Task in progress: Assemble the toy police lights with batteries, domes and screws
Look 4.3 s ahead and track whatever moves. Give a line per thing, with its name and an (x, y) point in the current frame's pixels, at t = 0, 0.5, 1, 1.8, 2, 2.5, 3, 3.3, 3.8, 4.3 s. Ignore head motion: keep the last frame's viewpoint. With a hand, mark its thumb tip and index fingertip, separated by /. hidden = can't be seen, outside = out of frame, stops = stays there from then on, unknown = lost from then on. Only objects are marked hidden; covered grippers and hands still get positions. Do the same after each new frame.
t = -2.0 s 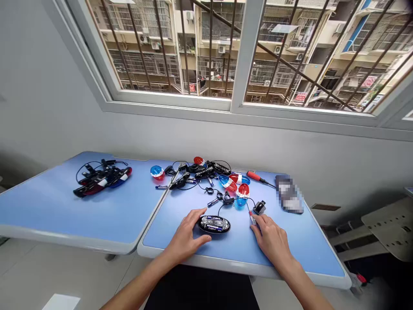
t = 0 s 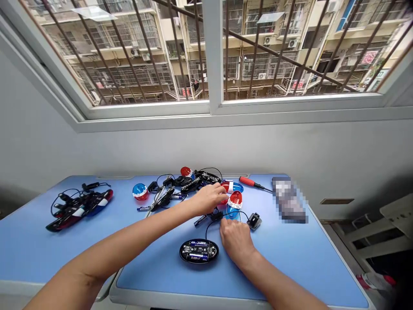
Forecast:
black oval toy light base: (199, 251) (199, 251) (199, 251) (199, 251) (199, 251) (206, 257) (203, 256) (203, 253) (200, 253) (193, 247)
red, white and blue dome: (234, 205) (229, 186) (183, 239) (199, 249) (199, 250) (203, 250) (200, 246) (200, 244) (198, 244) (195, 243)
left hand: (219, 201)/(228, 201) (230, 190)/(232, 191) (192, 231)/(200, 221) (196, 261)/(214, 240) (197, 261)/(217, 242) (202, 262)/(218, 241) (199, 258)/(210, 234) (200, 255)/(208, 232) (199, 256)/(210, 232) (191, 249)/(195, 229)
right hand: (226, 225)/(225, 228) (225, 225)/(222, 226) (223, 223)/(222, 226) (221, 224)/(221, 226) (221, 225)/(220, 226) (220, 227)/(218, 229) (217, 224)/(213, 228) (226, 246)/(224, 251) (214, 247)/(218, 257) (208, 248)/(213, 252)

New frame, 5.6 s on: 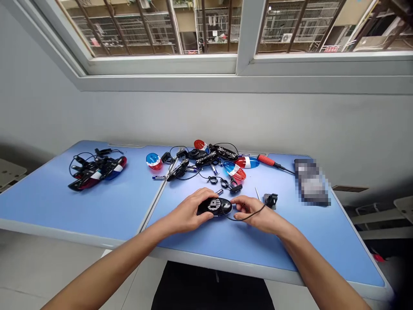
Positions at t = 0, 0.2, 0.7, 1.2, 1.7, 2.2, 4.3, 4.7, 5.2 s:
black oval toy light base: (215, 207) (216, 213) (217, 214) (214, 207) (211, 193) (215, 208) (214, 198) (213, 201) (217, 201)
small clear and red screwdriver: (257, 195) (257, 195) (257, 195) (257, 195) (257, 195) (257, 195) (257, 195) (257, 195) (258, 209)
left hand: (211, 215)/(220, 201) (210, 219)/(220, 205) (216, 223)/(223, 206) (217, 217)/(218, 198) (212, 188)/(218, 192) (218, 216)/(222, 199) (216, 209)/(219, 191) (211, 211)/(217, 193) (217, 211)/(220, 193)
right hand: (235, 215)/(228, 205) (229, 221)/(224, 205) (228, 218)/(222, 207) (227, 217)/(227, 209) (226, 214)/(224, 203) (243, 204)/(229, 198) (228, 198)/(220, 191) (243, 216)/(229, 202) (272, 223)/(272, 223)

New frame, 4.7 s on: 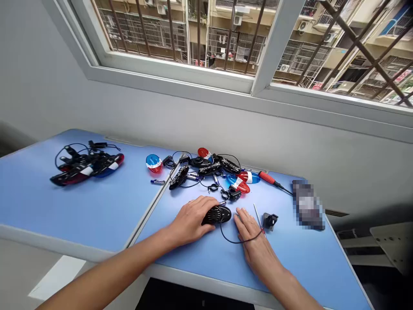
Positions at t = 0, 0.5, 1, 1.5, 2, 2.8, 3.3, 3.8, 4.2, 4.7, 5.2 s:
black oval toy light base: (216, 215) (219, 215) (220, 216) (213, 207) (212, 207) (220, 220) (218, 219) (216, 216) (212, 212) stops
red, white and blue dome: hidden hidden hidden (221, 212) (217, 214) hidden hidden hidden hidden (203, 215) hidden
small clear and red screwdriver: (259, 220) (259, 228) (300, 243) (258, 212) (243, 218) (227, 235) (238, 224) (235, 217) (233, 213) (230, 207) (241, 209)
left hand: (213, 226)/(221, 207) (218, 226)/(224, 208) (220, 223)/(226, 211) (218, 214)/(221, 204) (220, 211)/(219, 204) (222, 227)/(228, 210) (218, 228)/(226, 207) (215, 231)/(222, 189) (202, 227)/(205, 189) (206, 222)/(205, 194) (204, 221)/(204, 192)
right hand: (244, 234)/(232, 218) (273, 245)/(272, 245) (318, 252)/(315, 240) (276, 210)/(270, 215) (251, 214)/(248, 218) (235, 224)/(237, 233) (248, 213)/(246, 219) (224, 224)/(222, 205) (215, 218)/(213, 203) (215, 215)/(218, 203) (212, 216)/(214, 204)

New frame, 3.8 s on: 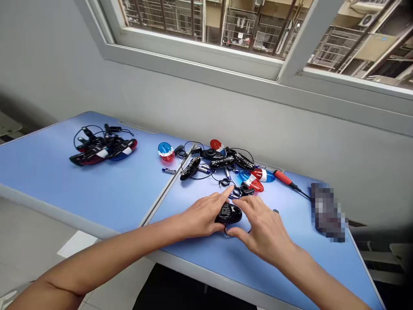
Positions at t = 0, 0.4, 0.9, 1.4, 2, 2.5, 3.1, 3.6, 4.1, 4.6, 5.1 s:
black oval toy light base: (227, 214) (223, 209) (223, 207) (220, 208) (219, 207) (218, 207) (225, 212) (227, 215) stops
small clear and red screwdriver: (249, 218) (248, 213) (246, 207) (259, 210) (279, 215) (278, 216) (266, 210) (257, 204) (255, 211) stops
left hand: (225, 228)/(236, 186) (211, 223)/(218, 184) (216, 219)/(216, 189) (214, 217)/(215, 187) (212, 215)/(215, 185) (209, 214)/(214, 182) (222, 222)/(231, 198) (219, 223)/(231, 208) stops
right hand: (236, 224)/(235, 203) (226, 215)/(225, 200) (226, 212)/(229, 200) (223, 213)/(225, 200) (224, 212)/(223, 200) (223, 212)/(223, 199) (244, 211)/(235, 187) (271, 204)/(274, 204) (271, 210)/(272, 210) (268, 211)/(267, 210) (259, 208)/(259, 203)

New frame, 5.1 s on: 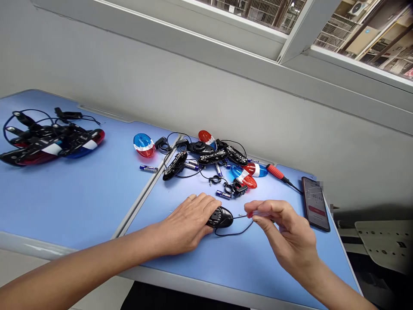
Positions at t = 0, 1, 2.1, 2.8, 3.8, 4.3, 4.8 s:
black oval toy light base: (219, 218) (218, 219) (218, 222) (217, 223) (221, 217) (226, 224) (226, 223)
small clear and red screwdriver: (250, 215) (240, 219) (244, 228) (244, 232) (255, 211) (243, 213) (246, 241)
left hand: (209, 227)/(221, 212) (212, 228)/(224, 211) (211, 230)/(229, 212) (209, 230)/(229, 213) (212, 227)/(224, 204) (217, 233)/(228, 209) (218, 233)/(226, 210)
right hand: (257, 215)/(258, 212) (251, 216)/(246, 213) (255, 223)/(260, 222) (254, 226)/(259, 227) (265, 222)/(255, 203) (237, 234)/(240, 209) (233, 234)/(236, 210)

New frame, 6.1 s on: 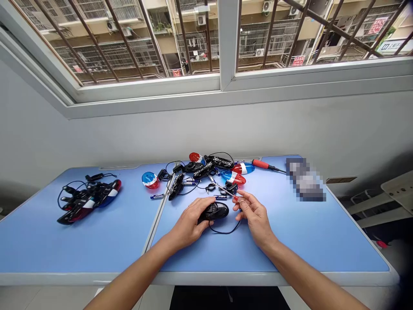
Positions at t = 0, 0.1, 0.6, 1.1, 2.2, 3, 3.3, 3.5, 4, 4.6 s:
small clear and red screwdriver: (232, 197) (233, 197) (261, 185) (247, 188) (239, 186) (244, 200) (237, 202) (234, 205) (250, 202) (253, 208)
left hand: (210, 220)/(219, 201) (208, 219)/(220, 203) (205, 219)/(215, 203) (207, 218)/(200, 197) (220, 223)/(226, 205) (220, 223)/(226, 209) (219, 222)/(223, 207) stops
right hand: (238, 198)/(235, 191) (237, 200)/(235, 191) (247, 189)/(250, 193) (244, 193)/(247, 200) (240, 188)/(240, 186) (234, 205)/(241, 213) (227, 207)/(235, 216) (225, 209)/(235, 217) (252, 197)/(255, 204) (254, 204)/(259, 213)

